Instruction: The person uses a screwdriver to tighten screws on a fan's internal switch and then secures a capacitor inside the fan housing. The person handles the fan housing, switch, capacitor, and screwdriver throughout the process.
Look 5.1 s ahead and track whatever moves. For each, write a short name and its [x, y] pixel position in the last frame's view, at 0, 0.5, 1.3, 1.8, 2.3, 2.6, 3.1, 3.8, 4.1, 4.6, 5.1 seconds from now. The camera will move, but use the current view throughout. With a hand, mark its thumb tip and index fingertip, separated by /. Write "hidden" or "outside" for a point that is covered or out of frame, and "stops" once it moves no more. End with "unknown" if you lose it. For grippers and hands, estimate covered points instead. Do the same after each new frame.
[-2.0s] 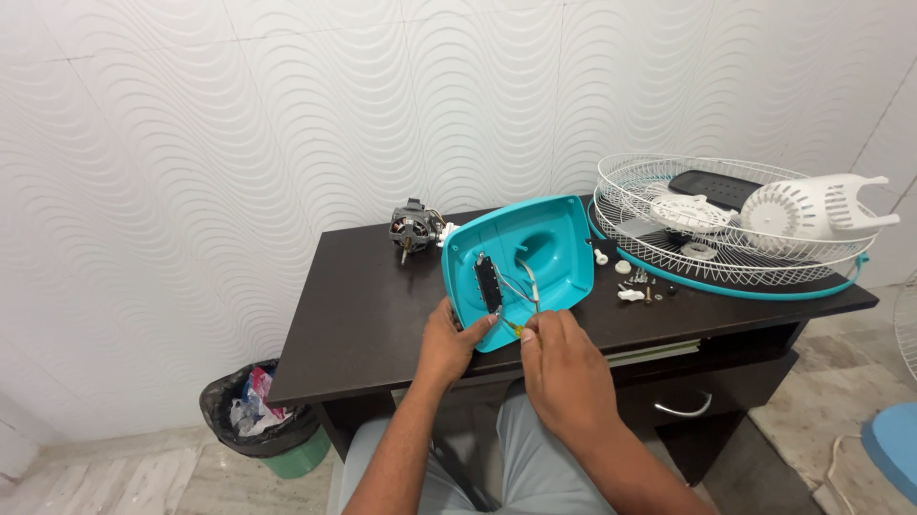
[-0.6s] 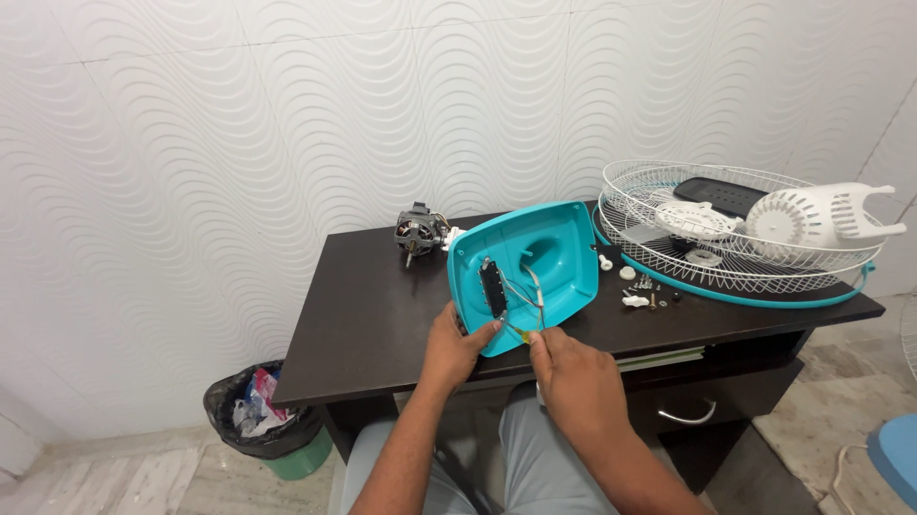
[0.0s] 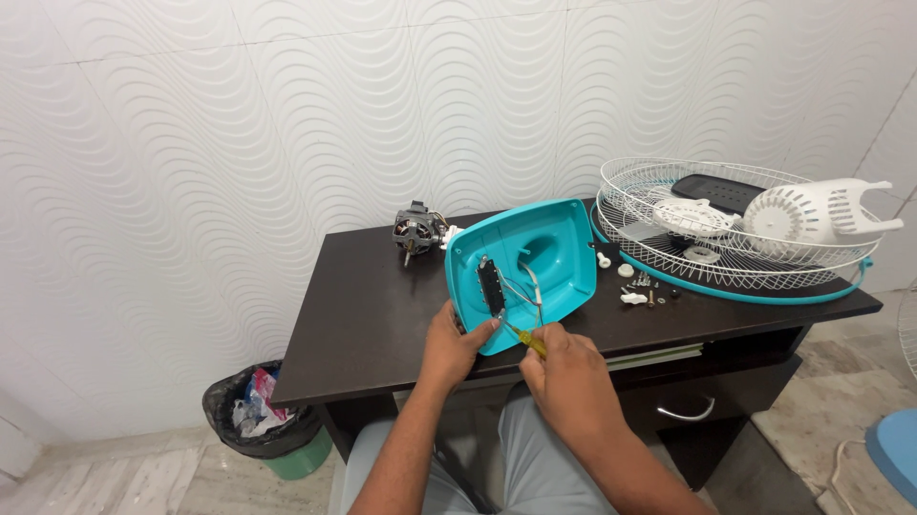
yellow screwdriver: [526, 338] [528, 340] [527, 345] [516, 340] [516, 334] [522, 340] [516, 336] [519, 336] [510, 332] stops
right hand: [528, 352]/[540, 339] [529, 351]/[533, 334] [528, 349]/[532, 335] [523, 346]/[531, 345] [524, 335]/[535, 342] [527, 343]/[534, 332] [522, 336]/[527, 342] [523, 341]/[530, 337] [535, 365]/[526, 339] [524, 348]/[528, 337] [516, 339]/[516, 348]

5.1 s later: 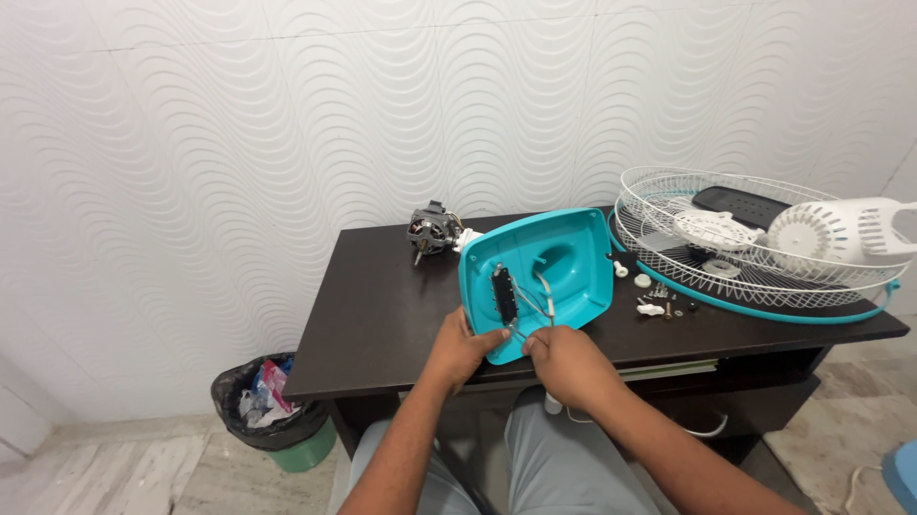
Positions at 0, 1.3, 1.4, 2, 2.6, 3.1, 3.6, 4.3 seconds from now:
yellow screwdriver: [521, 339] [526, 345] [526, 345] [526, 345] [527, 346] [529, 348] [532, 352] [535, 353]
right hand: [530, 342]/[530, 351] [532, 356]/[539, 346] [533, 355]/[540, 347] [533, 355]/[540, 347] [533, 356]/[540, 348] [528, 356]/[539, 343] [539, 370]/[531, 333] [529, 361]/[537, 335]

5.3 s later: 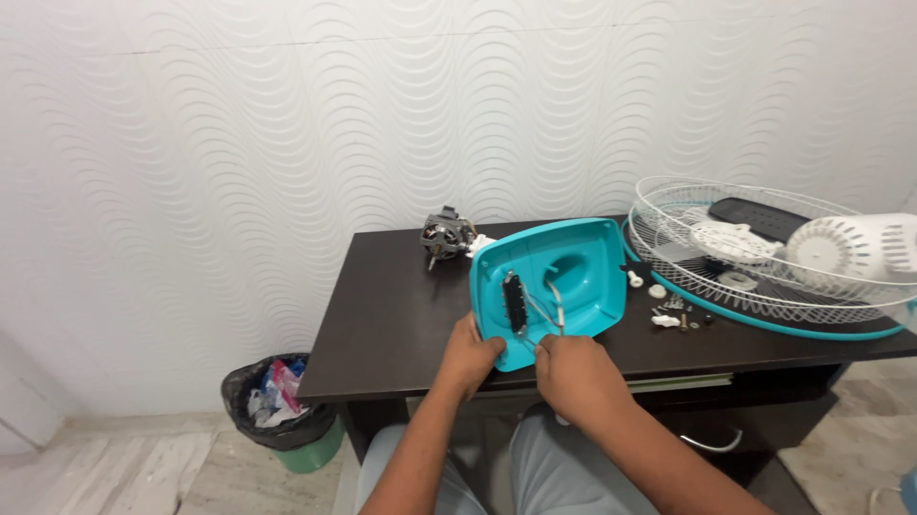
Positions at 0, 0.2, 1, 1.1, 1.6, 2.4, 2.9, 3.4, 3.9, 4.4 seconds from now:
teal fan base housing: [549, 290] [544, 293] [550, 289] [549, 291] [547, 288] [546, 289] [545, 291] [547, 289] [546, 287] [525, 294]
yellow screwdriver: [532, 346] [526, 346] [563, 325] [566, 315] [548, 294] [538, 289] [545, 292] [552, 295] [559, 298] [626, 310]
left hand: [499, 344]/[507, 316] [499, 344]/[505, 316] [513, 322]/[490, 274] [513, 302]/[482, 254] [509, 282]/[505, 262] [511, 285]/[505, 263] [514, 296]/[503, 262] [516, 291]/[507, 257] [508, 293]/[496, 262] [475, 303]/[473, 299]
right hand: [538, 350]/[544, 358] [545, 366]/[548, 362] [559, 331]/[564, 320] [554, 318]/[558, 301] [541, 301]/[536, 281] [542, 301]/[530, 285] [549, 308]/[529, 280] [534, 288]/[533, 282] [536, 291]/[534, 273] [610, 311]/[617, 322]

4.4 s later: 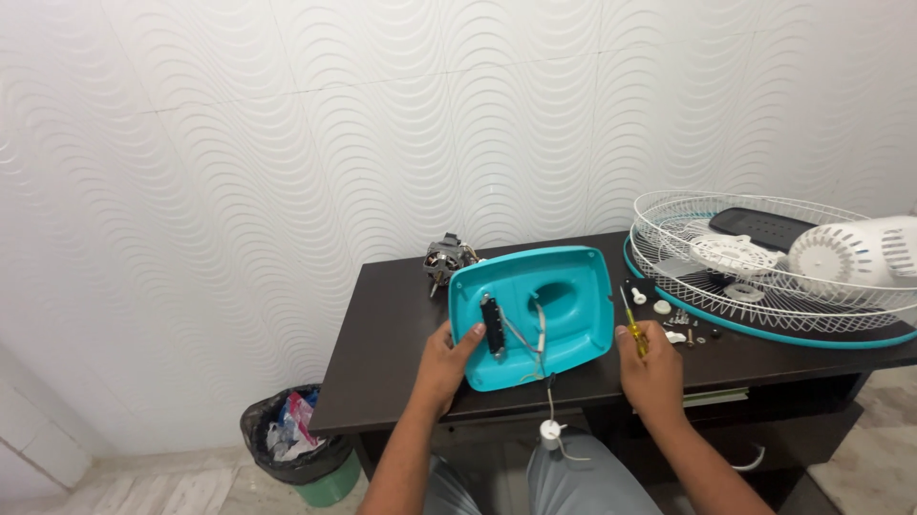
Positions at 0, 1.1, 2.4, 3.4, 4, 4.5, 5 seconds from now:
teal fan base housing: [532, 316] [511, 317] [508, 316] [523, 316] [523, 320] [511, 319] [508, 320]
yellow screwdriver: [635, 329] hidden hidden hidden hidden [600, 354] [602, 354]
left hand: [482, 327]/[481, 323] [455, 317]/[459, 318] [447, 315]/[457, 320] [479, 336]/[467, 303] [476, 338]/[466, 303] [463, 328]/[461, 315] [459, 324]/[460, 316]
right hand: [618, 331]/[627, 341] [603, 356]/[602, 341] [573, 377]/[586, 327] [590, 350]/[589, 347] [594, 351]/[593, 351] [580, 382]/[584, 337] [589, 363]/[590, 349]

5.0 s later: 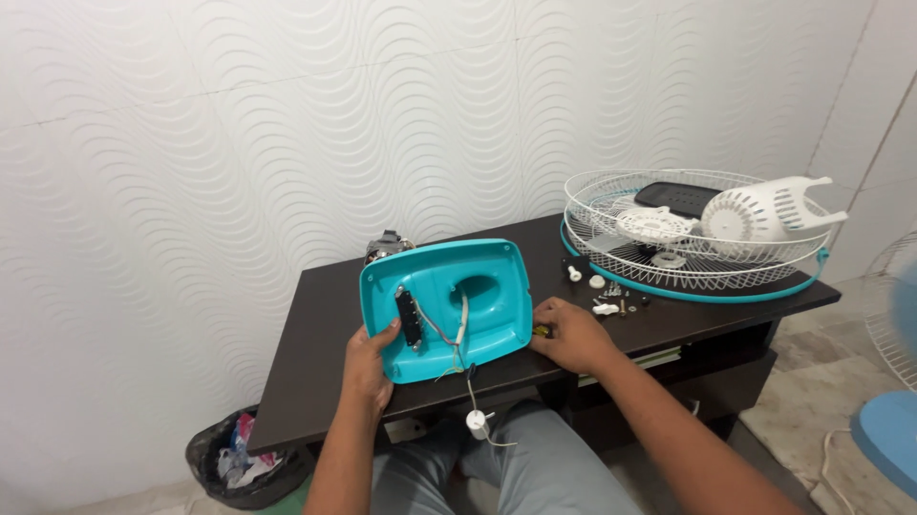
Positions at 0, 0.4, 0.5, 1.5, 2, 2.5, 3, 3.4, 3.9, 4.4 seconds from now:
right hand: [529, 341]/[529, 328] [535, 327]/[533, 316] [532, 327]/[532, 315] [537, 331]/[533, 317] [536, 329]/[532, 315] [532, 322]/[533, 317] [545, 323]/[556, 334] [591, 333]/[587, 327] [541, 371]/[540, 358] [465, 458]/[478, 415]

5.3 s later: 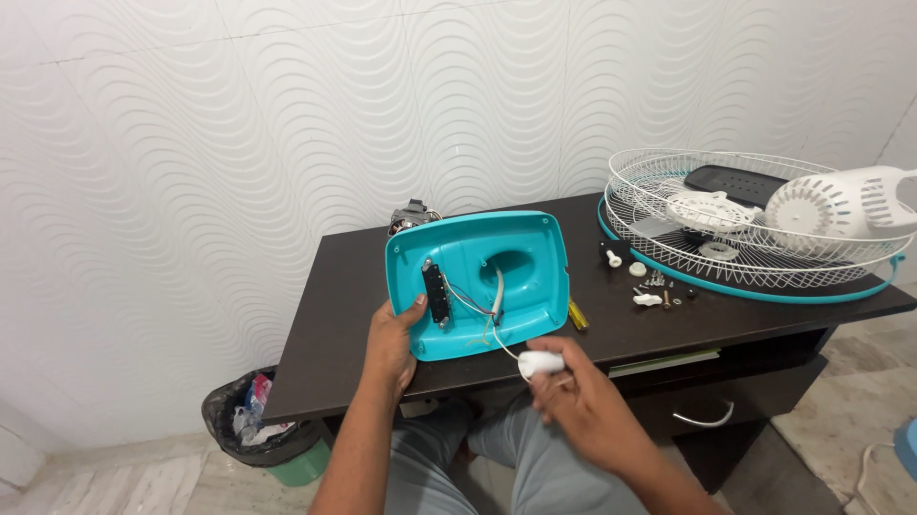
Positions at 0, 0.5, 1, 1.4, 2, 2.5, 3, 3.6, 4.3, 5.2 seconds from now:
white cylindrical capacitor: [540, 365] [502, 302] [493, 288] [494, 287] [485, 292] stops
left hand: [422, 294]/[430, 289] [423, 297]/[425, 287] [436, 286]/[386, 259] [481, 266]/[476, 254] [482, 307]/[475, 282] [483, 306]/[474, 282] [476, 307]/[470, 286] stops
right hand: [534, 381]/[528, 349] [504, 303]/[510, 280] [501, 283]/[507, 277] [492, 287]/[498, 284] [489, 293]/[495, 290] [487, 295]/[493, 289] [505, 287]/[508, 285] [686, 282]/[687, 275] [675, 286]/[677, 279] [646, 286]/[650, 287]

